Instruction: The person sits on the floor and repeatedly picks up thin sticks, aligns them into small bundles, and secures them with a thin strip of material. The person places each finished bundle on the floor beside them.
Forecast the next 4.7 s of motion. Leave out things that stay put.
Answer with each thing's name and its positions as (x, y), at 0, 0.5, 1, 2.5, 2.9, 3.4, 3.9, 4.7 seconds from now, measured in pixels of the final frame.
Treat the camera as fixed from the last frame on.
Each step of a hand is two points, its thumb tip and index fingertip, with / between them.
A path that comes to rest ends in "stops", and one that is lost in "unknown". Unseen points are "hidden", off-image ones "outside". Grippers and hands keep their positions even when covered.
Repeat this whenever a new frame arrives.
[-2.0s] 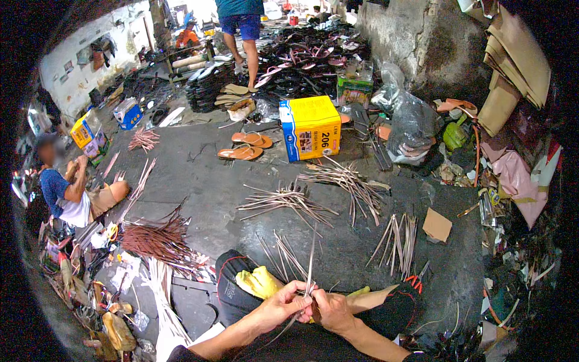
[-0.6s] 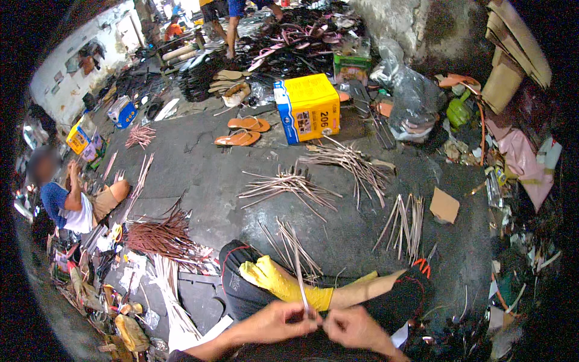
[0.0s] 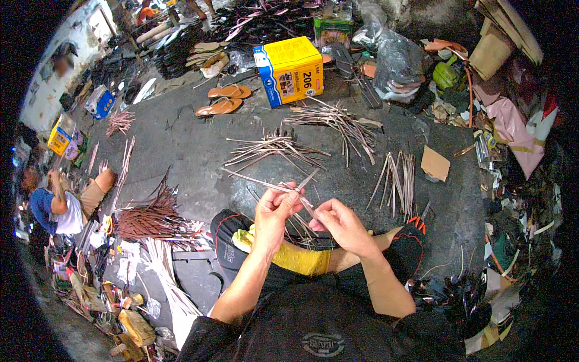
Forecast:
knotted pair of pale pink strips: (295, 192) (305, 196) (309, 170) hidden hidden hidden hidden hidden
pale pink strip: hidden hidden hidden hidden (372, 175) (354, 184) (311, 180) (330, 188)
pale pink strip: hidden hidden hidden hidden hidden (387, 184) (344, 185) (359, 199)
left hand: (292, 194)/(293, 185) (300, 197)/(303, 197) (282, 228)/(282, 218) (354, 192)/(353, 192) (363, 182)/(362, 185) (335, 195)/(337, 195) (307, 190)/(311, 188) (324, 189)/(322, 189)
right hand: (318, 210)/(314, 212) (307, 209)/(313, 203) (316, 177)/(316, 172) (369, 182)/(372, 185) (375, 179)/(381, 177) (376, 174)/(384, 171) (346, 181)/(342, 181) (353, 196)/(358, 193)

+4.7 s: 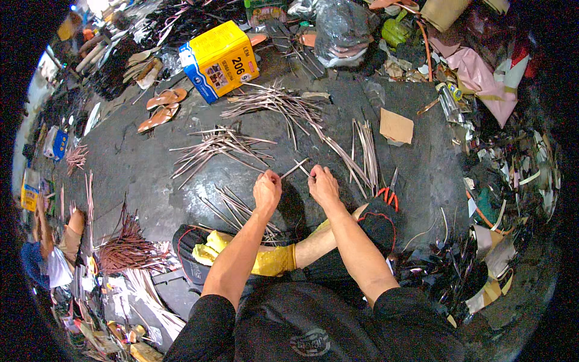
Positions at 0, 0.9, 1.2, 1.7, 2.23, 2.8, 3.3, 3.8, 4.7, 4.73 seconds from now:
thin tying strip: hidden hidden (235, 206) (231, 212) (260, 207) (255, 215) (263, 211) (266, 218) (273, 220) (273, 220)
left hand: (278, 178)/(275, 179) (177, 209)/(177, 204) (174, 236)/(176, 231) (197, 190)/(208, 182) (231, 175)/(234, 169) (236, 182)/(234, 183) (256, 205)/(262, 199) (262, 214)/(264, 211) (260, 239)/(259, 235) (259, 238)/(258, 234)
right hand: (311, 178)/(315, 174) (244, 218)/(246, 215) (232, 220)/(235, 216) (243, 222)/(248, 222) (276, 226)/(276, 220) (280, 237)/(271, 231) (269, 217)/(266, 220) (267, 223)/(265, 221) (287, 204)/(287, 207) (288, 203)/(286, 206)

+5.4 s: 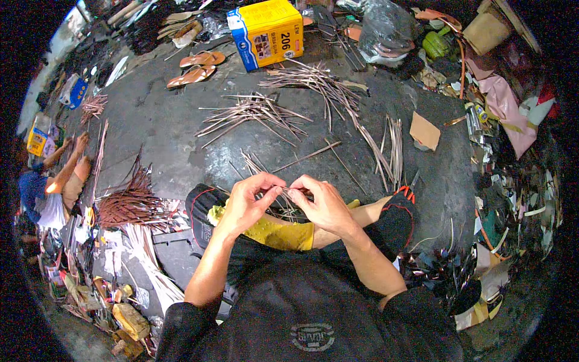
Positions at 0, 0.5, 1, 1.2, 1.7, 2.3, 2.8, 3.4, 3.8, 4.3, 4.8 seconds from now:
pale pink strip: (306, 157) (306, 157) (314, 152) (311, 152) (300, 163) (287, 186) (287, 183) (269, 158) (287, 173) (273, 164) (289, 174)
pale pink strip: (344, 166) (344, 166) (359, 171) (353, 167) (325, 174) (296, 192) (299, 187) (286, 161) (292, 174) (287, 164) (308, 181)
thin tying strip: (285, 189) (298, 187) (351, 162) (344, 160) (318, 169) (292, 190) (301, 191) (280, 188) (290, 176) (285, 189) (292, 177)
left hand: (280, 190)/(281, 182) (296, 188)/(298, 173) (324, 147)/(327, 143) (324, 155)/(324, 148) (304, 165)/(300, 154) (286, 187)/(285, 185) (289, 181)/(290, 182) (270, 160)/(272, 162) (285, 174)/(287, 171) (275, 163)/(276, 165) (290, 174)/(286, 175)
right hand: (292, 193)/(294, 189) (303, 194)/(302, 198) (352, 160)/(354, 163) (346, 159)/(348, 159) (325, 178)/(326, 176) (300, 200)/(303, 197) (314, 198)/(316, 195) (296, 194)/(298, 194) (298, 182)/(300, 179) (299, 192)/(299, 191) (294, 180)/(291, 181)

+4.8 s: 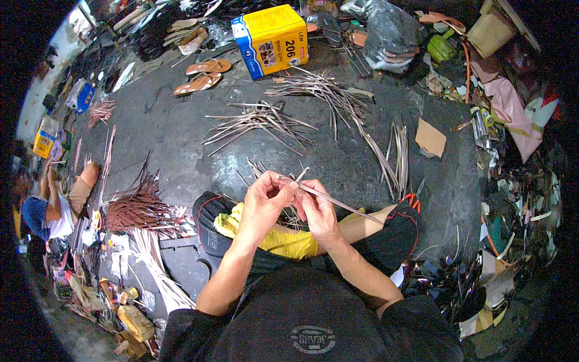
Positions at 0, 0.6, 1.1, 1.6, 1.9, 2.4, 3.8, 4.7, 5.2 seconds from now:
pale pink strip: (294, 184) (286, 176) (292, 180) (293, 183) (292, 184) (293, 189) (293, 182) (290, 198) (293, 203)
pale pink strip: (312, 191) (296, 178) (296, 183) (295, 186) (294, 187) (294, 191) (295, 184) (295, 198) (298, 204)
thin tying strip: (297, 187) (292, 198) (292, 180) (294, 181) (294, 183) (294, 186) (294, 181) (298, 192) (300, 193)
left hand: (294, 184)/(291, 185) (285, 175)/(286, 168) (287, 182)/(285, 169) (288, 191)/(291, 175) (289, 193)/(292, 177) (289, 195)/(291, 180) (290, 187)/(289, 172) (289, 204)/(296, 190) (293, 215)/(304, 201)
right hand: (299, 191)/(296, 191) (293, 214)/(294, 198) (293, 187)/(296, 192) (297, 190)/(303, 190) (294, 188)/(301, 188) (292, 190)/(299, 192) (299, 185)/(300, 182) (301, 196)/(309, 188) (299, 188)/(298, 192)

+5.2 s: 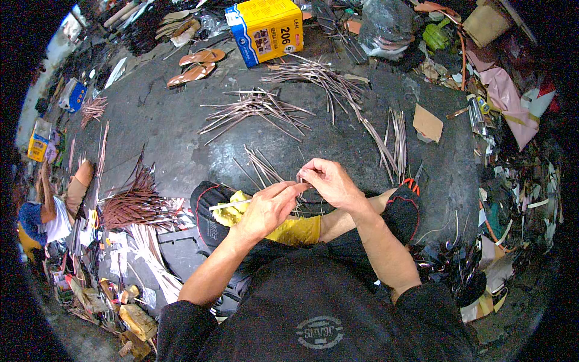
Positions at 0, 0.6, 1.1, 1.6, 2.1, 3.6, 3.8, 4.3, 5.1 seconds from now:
pale pink strip: (294, 188) (298, 197) (300, 203) (314, 169) (308, 171) (300, 174) (301, 174) (317, 191) (292, 263)
pale pink strip: (299, 188) (302, 200) (302, 209) (314, 182) (312, 188) (302, 181) (302, 185) (307, 208) (302, 277)
thin tying strip: (300, 177) (304, 179) (305, 199) (316, 177) (313, 183) (308, 183) (306, 184) (314, 201) (305, 276)
left hand: (294, 200)/(305, 185) (296, 196)/(305, 189) (299, 200)/(311, 198) (314, 181)/(315, 173) (316, 184)/(313, 185) (302, 185)/(305, 177) (301, 191)/(307, 173) (310, 212)/(322, 190) (305, 285)/(301, 275)
right hand: (300, 173)/(299, 176) (305, 167)/(302, 172) (315, 192)/(312, 188) (323, 180)/(322, 177) (320, 181)/(321, 179) (317, 193)/(319, 189) (321, 184)/(322, 177) (316, 206)/(318, 200) (315, 283)/(318, 281)

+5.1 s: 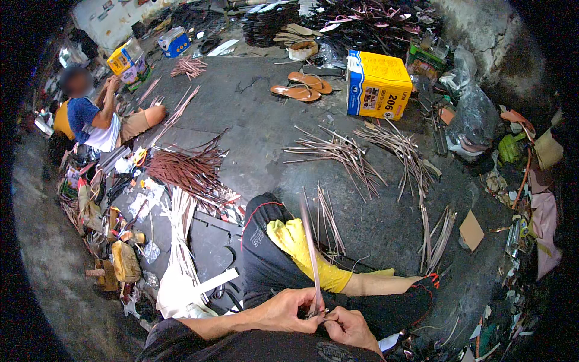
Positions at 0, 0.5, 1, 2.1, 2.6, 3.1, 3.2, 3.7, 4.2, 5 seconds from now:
pale pink strip: (318, 299) (361, 242) (356, 253) (356, 160) hidden hidden hidden hidden hidden hidden
pale pink strip: (319, 314) (345, 260) (344, 272) (359, 164) hidden hidden hidden hidden hidden hidden
thin tying strip: (322, 314) (359, 251) (356, 260) (361, 161) hidden hidden hidden hidden hidden hidden
small bunch of pale pink strips: (425, 226) (425, 226) (425, 226) (425, 226) (425, 226) (425, 226) (425, 232) (423, 225) (395, 222) (375, 232)
left hand: (321, 320)/(321, 311) (351, 252)/(358, 248) (348, 267)/(347, 258) (317, 215)/(322, 209) (348, 240)/(352, 236) (338, 227)/(343, 225) (338, 228)/(342, 227) (362, 235)/(365, 232) (391, 221)/(388, 224) (375, 225)/(371, 229)
right hand: (325, 323)/(328, 322) (361, 261)/(366, 255) (358, 269)/(362, 263) (368, 175)/(370, 172) (360, 222)/(361, 219) (429, 231)/(431, 230) (423, 233)/(428, 233) (417, 226)/(420, 228) (389, 229)/(387, 228) (396, 222)/(396, 221)

